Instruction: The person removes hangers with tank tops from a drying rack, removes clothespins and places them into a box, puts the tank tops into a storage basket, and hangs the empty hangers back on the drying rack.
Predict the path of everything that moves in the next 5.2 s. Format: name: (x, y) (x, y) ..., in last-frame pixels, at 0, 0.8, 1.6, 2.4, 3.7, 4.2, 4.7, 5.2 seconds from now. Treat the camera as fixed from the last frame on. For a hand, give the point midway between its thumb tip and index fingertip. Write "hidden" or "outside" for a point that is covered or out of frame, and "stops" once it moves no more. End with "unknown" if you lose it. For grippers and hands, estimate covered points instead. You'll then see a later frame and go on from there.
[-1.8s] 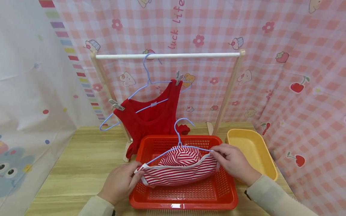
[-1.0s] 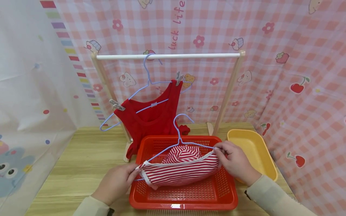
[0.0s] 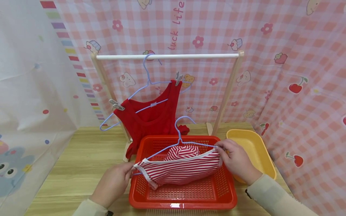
blue wire hanger: (180, 143) (178, 145) (179, 146) (179, 147) (170, 145) (170, 144) stops
left hand: (138, 166) (134, 168) (134, 168) (133, 168) (127, 166) (127, 165) (126, 164) (124, 164)

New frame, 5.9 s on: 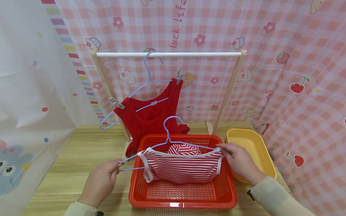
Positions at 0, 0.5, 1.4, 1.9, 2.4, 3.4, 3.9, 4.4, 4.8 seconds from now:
right hand: (216, 146) (217, 147) (216, 149) (216, 150) (215, 152) (212, 156) (210, 160) (211, 155) (213, 151)

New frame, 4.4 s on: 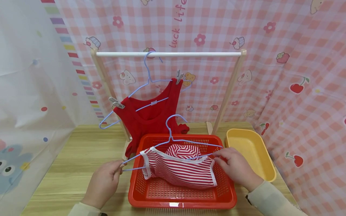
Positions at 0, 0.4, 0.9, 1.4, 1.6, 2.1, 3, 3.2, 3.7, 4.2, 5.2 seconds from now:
blue wire hanger: (171, 140) (173, 140) (175, 140) (179, 141) (180, 142) (184, 143) (188, 142) (189, 142) (192, 142) (194, 141) (199, 139)
left hand: (126, 164) (128, 163) (129, 163) (132, 163) (133, 163) (138, 163) (142, 162) (142, 162) (146, 164) (148, 166) (149, 160)
right hand: (211, 155) (212, 150) (212, 148) (206, 145) (202, 145) (200, 144) (193, 141) (191, 142) (190, 143) (192, 142) (196, 138)

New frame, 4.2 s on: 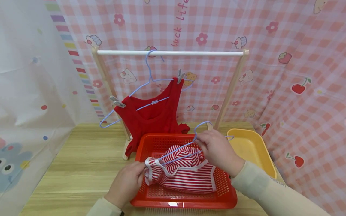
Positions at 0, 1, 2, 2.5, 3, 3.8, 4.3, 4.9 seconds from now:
blue wire hanger: (195, 141) (199, 139) (203, 134) (208, 129) (208, 127) (200, 120) (191, 115) (194, 96)
left hand: (148, 166) (149, 159) (151, 170) (151, 171) (154, 171) (160, 169) stops
right hand: (193, 142) (196, 138) (201, 134) (206, 128) (206, 126) (198, 120) (190, 115) (193, 98)

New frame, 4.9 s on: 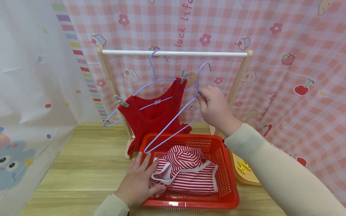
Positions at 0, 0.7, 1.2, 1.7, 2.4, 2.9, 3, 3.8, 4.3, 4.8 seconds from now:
blue wire hanger: (197, 96) (207, 76) (209, 73) (208, 78) (210, 80) (213, 82) stops
right hand: (196, 98) (205, 78) (206, 75) (205, 80) (207, 83) (209, 85) (210, 86) (213, 124) (212, 153) (210, 157)

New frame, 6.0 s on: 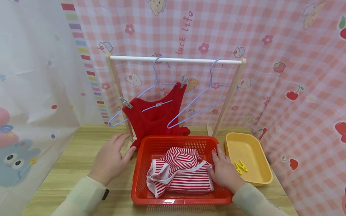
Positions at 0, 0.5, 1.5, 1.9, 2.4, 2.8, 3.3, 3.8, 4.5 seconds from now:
blue wire hanger: (157, 85) (157, 85) (157, 84) (157, 85) (157, 84) (156, 83) (155, 81) (153, 80) (150, 79)
left hand: (133, 138) (121, 114) (132, 112) (132, 112) (129, 112) (129, 109) (128, 107) (126, 106) (123, 108)

